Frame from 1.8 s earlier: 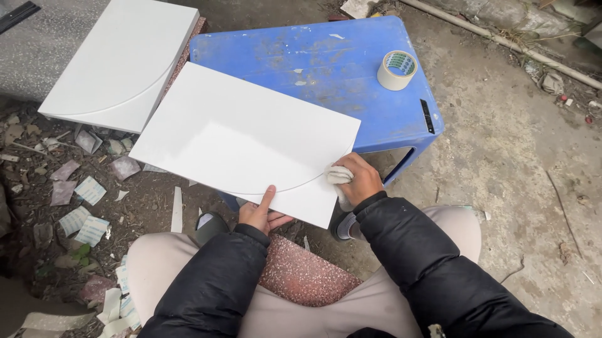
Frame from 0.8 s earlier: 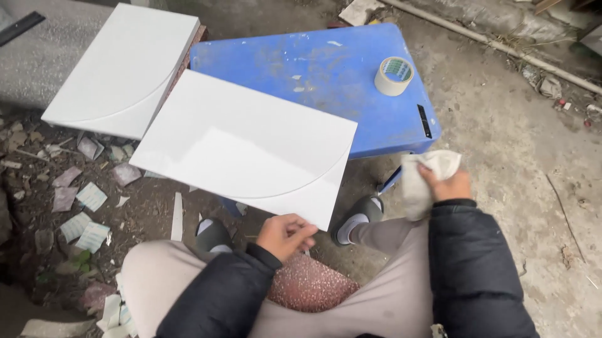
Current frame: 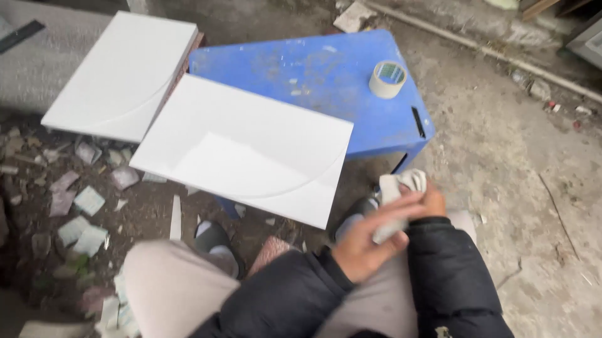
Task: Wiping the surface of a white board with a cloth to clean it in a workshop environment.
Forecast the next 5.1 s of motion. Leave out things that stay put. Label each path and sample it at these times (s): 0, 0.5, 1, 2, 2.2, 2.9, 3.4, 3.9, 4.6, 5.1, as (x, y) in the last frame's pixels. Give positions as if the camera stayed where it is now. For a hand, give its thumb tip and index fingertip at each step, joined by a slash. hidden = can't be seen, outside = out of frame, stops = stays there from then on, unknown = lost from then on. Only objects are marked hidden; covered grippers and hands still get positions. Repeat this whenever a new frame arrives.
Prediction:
off-white cloth: (399, 195) (336, 171) (304, 210) (341, 187) (344, 182) (360, 149) (390, 171) (350, 196) (288, 214) (372, 175)
left hand: (394, 228)/(412, 205) (248, 203)/(246, 212) (254, 196)/(257, 202) (248, 201)/(258, 202) (247, 200)/(257, 201) (248, 199)/(258, 200) (243, 196)/(253, 202) (228, 192)/(234, 196) (221, 191)/(223, 195) (222, 192)/(226, 196)
right hand: (394, 187)/(412, 182) (332, 173)/(328, 164) (282, 215)/(257, 209) (330, 189)/(321, 185) (336, 182)/(327, 179) (360, 136)/(350, 126) (393, 156)/(400, 154) (340, 187)/(356, 181) (278, 224)/(258, 209) (378, 177)/(371, 160)

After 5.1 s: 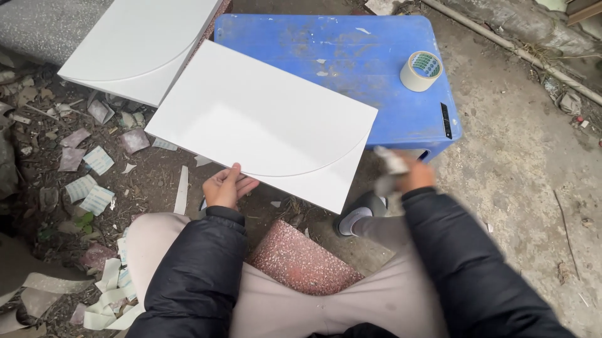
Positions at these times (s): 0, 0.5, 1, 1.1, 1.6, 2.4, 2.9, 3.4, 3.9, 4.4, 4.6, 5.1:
white board with curved groove: (268, 124) (274, 124) (290, 121) stops
off-white cloth: (389, 169) (362, 173) (283, 216) (293, 218) (335, 276) (314, 236) (284, 184) (426, 131) (397, 132) (266, 225) (315, 211) (332, 207)
left hand: (236, 168)/(239, 173) (251, 164)/(254, 169) (260, 163)/(278, 174) (260, 161)/(273, 171) (256, 164)/(267, 172) (241, 162)/(253, 170) (261, 160)/(264, 169) (261, 160)/(266, 169) (243, 158)/(247, 165) (239, 155)/(246, 167) (255, 166)/(259, 171) (331, 239)/(314, 183)
right hand: (396, 172)/(391, 153) (365, 181)/(362, 161) (296, 212)/(295, 197) (301, 210)/(306, 198) (331, 261)/(322, 258) (322, 226)/(312, 222) (306, 195)/(289, 176) (431, 132)/(440, 120) (401, 136)/(404, 132) (274, 217)/(267, 208) (314, 182)/(324, 175) (344, 183)/(330, 183)

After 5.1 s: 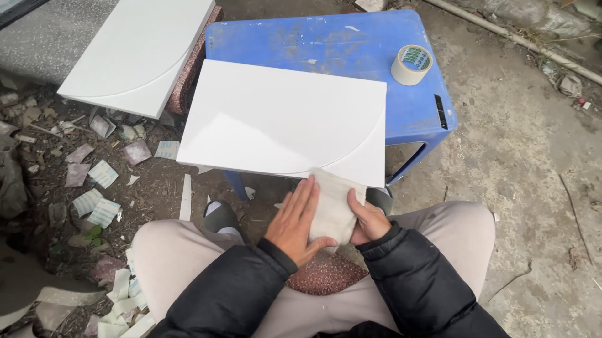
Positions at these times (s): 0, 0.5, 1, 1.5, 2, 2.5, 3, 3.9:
off-white cloth: (334, 207) (313, 221) (321, 193) (384, 135) (378, 144) (335, 180) (337, 153) (346, 16)
left hand: (335, 239)/(315, 184) (304, 206)/(297, 200) (300, 216)/(310, 208) (258, 163)/(256, 169) (258, 163)/(258, 170) (253, 163)/(259, 171) (252, 161)/(259, 170) (287, 176)/(288, 169)
right hand: (345, 182)/(331, 183) (325, 198)/(321, 197) (313, 199)/(316, 174) (398, 141)/(382, 129) (391, 146)/(380, 140) (334, 182)/(329, 168) (341, 157)/(332, 146) (358, 18)/(354, 14)

